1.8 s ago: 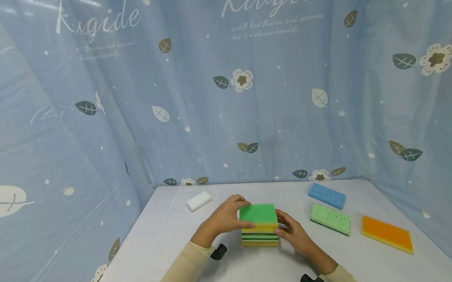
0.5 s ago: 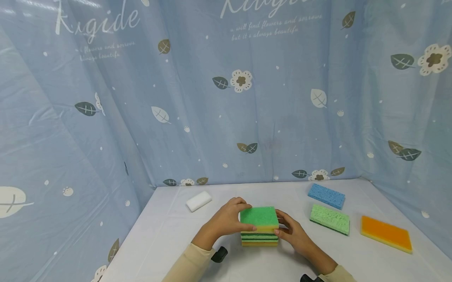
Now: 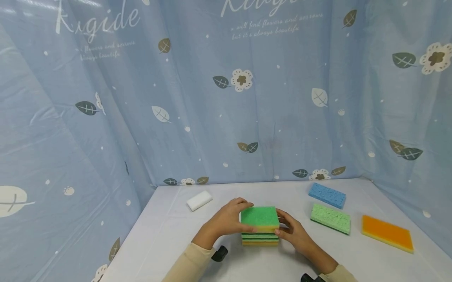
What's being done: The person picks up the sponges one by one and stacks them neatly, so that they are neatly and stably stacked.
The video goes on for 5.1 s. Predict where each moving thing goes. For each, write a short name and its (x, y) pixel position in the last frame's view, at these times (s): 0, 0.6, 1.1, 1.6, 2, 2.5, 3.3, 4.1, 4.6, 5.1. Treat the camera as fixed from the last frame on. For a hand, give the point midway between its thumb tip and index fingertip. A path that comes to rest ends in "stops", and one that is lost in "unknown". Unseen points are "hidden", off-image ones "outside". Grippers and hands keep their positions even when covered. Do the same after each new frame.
white sponge: (199, 201) (199, 201) (199, 201) (199, 201) (199, 201) (199, 201) (200, 199) (201, 200) (205, 200) (213, 201)
left hand: (255, 220) (250, 219) (249, 219) (239, 220) (220, 214) (199, 204) (192, 204) (193, 207) (198, 206) (205, 207)

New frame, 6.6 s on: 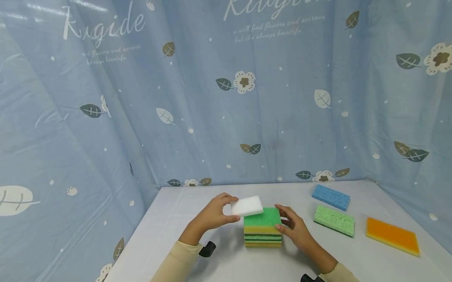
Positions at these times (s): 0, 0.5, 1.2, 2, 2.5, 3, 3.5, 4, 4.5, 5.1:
white sponge: (247, 206) (254, 209) (261, 213) stops
left hand: (238, 211) (245, 214) (253, 217) (256, 218) (256, 218) (255, 217) (254, 216) stops
right hand: (275, 216) (275, 217) (275, 217) (275, 216) (275, 217) (275, 216) (275, 217) (279, 216) (295, 220) (327, 222)

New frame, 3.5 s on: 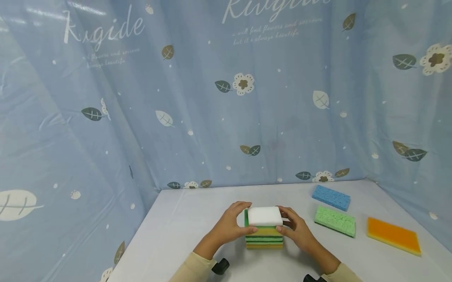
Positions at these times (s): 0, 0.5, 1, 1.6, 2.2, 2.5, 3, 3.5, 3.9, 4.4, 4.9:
light green textured sponge: (335, 221) (335, 221) (335, 221) (335, 221) (332, 219) (332, 218) (325, 210) (311, 205) (301, 201) (286, 200) (275, 204)
right hand: (276, 218) (280, 217) (295, 221) (328, 223) (337, 226) (336, 225) (329, 216) (316, 208) (305, 205) (291, 204) (278, 208)

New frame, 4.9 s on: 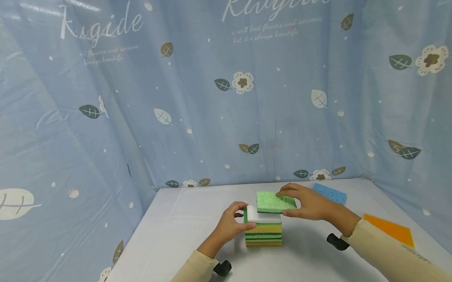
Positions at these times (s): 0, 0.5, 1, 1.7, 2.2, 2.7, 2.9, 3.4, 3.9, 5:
light green textured sponge: (276, 202) (267, 204) (264, 206) stops
left hand: (252, 217) (252, 216) (253, 215) (254, 216) (253, 216) (253, 216) (253, 216) (253, 216) (253, 216) (245, 206)
right hand: (278, 206) (269, 209) unknown

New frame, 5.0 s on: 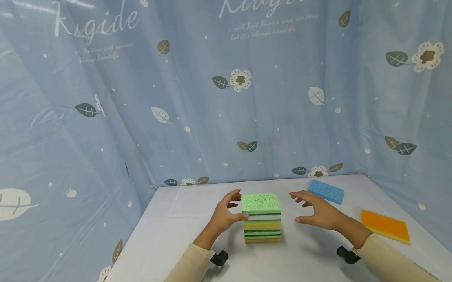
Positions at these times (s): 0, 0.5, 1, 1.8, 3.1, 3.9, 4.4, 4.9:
orange and yellow sponge: (385, 226) (385, 226) (385, 226) (370, 219) (334, 204) (312, 197) (300, 192) (286, 191)
right hand: (291, 207) (329, 212) (356, 220) (374, 227) (331, 207) (305, 198) (292, 193) (278, 193)

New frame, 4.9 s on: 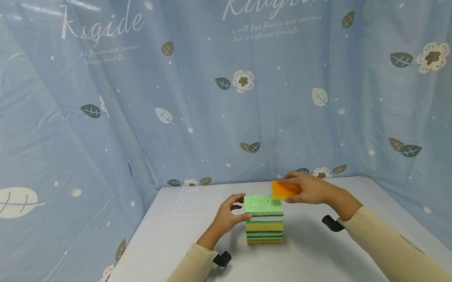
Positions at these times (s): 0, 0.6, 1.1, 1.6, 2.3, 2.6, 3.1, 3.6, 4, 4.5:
orange and yellow sponge: (287, 190) (273, 194) (264, 199) (260, 201) (260, 200) (262, 200) stops
right hand: (280, 194) (267, 199) (257, 203) (252, 205) (253, 205) (261, 203) (264, 204) (264, 205) (266, 202) (287, 188)

